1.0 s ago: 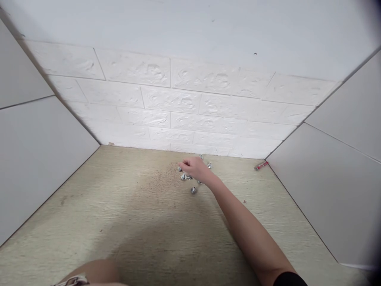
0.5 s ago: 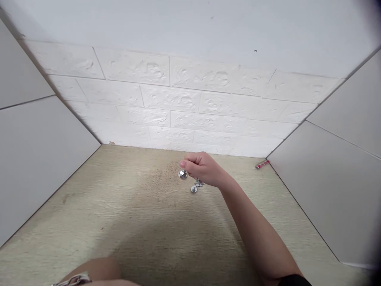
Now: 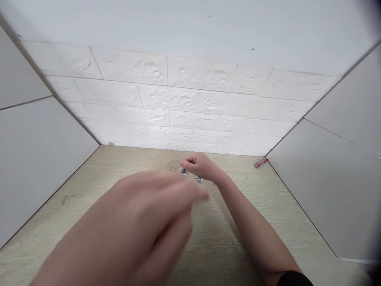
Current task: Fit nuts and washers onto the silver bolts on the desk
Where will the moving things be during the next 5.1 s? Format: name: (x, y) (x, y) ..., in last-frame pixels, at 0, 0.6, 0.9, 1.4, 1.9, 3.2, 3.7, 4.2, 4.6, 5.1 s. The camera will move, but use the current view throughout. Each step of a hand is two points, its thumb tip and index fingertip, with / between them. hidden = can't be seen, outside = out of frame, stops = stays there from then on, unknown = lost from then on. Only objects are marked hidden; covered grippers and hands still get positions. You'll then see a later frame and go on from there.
silver bolt: (196, 187) (198, 187) (199, 186) (207, 189) (210, 165) (201, 177) (203, 175) (207, 151) (209, 151) (206, 149)
right hand: (181, 164)/(194, 167) (203, 152)/(214, 159) (203, 156)/(213, 161) (207, 156)/(217, 161) (211, 164)/(227, 169) (187, 174)/(186, 180) (187, 171)/(188, 178) (210, 139)/(207, 163) (210, 138)/(212, 162) (203, 145)/(207, 157)

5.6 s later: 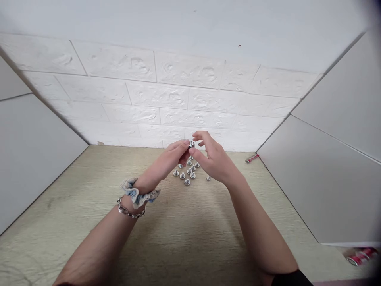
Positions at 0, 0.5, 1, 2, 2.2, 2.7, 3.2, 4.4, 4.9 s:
silver bolt: (191, 145) (195, 145) (193, 147) (195, 179) (197, 183) (194, 179) (195, 185) (193, 180) (193, 182)
left hand: (192, 142)/(188, 155) (194, 142)/(190, 156) (192, 142)/(188, 157) (196, 179)/(194, 189) (196, 184)/(195, 189) (192, 179)/(192, 185) (196, 186)/(194, 191) (192, 180)/(190, 191) (193, 181)/(191, 192)
right hand: (191, 150)/(191, 138) (193, 148)/(195, 143) (195, 148)/(201, 155) (196, 171)/(199, 186) (197, 172)/(200, 190) (198, 174)/(196, 186) (195, 176)/(200, 192) (196, 183)/(195, 180) (192, 178)/(194, 191)

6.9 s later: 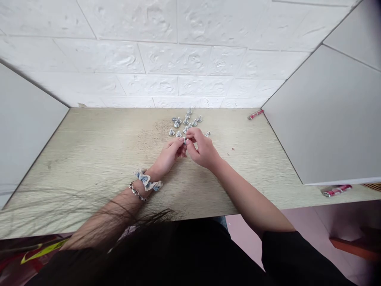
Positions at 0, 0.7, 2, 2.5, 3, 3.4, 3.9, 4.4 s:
right hand: (188, 143)/(184, 138) (184, 139)/(186, 152) (184, 141)/(186, 151) (184, 140)/(189, 146) (186, 148)/(181, 141) (186, 134)/(188, 153) (187, 133)/(192, 149) (184, 140)/(187, 145)

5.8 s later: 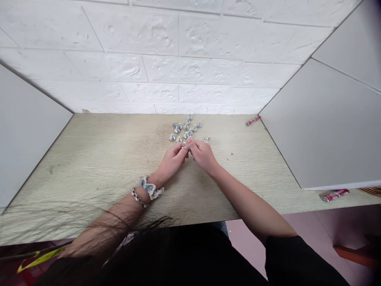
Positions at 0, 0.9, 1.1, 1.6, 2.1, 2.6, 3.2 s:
right hand: (187, 139)/(191, 155) (187, 140)/(190, 153) (187, 141)/(190, 151) (186, 145)/(186, 147) (189, 137)/(191, 156) (187, 136)/(193, 154) (186, 142)/(188, 147)

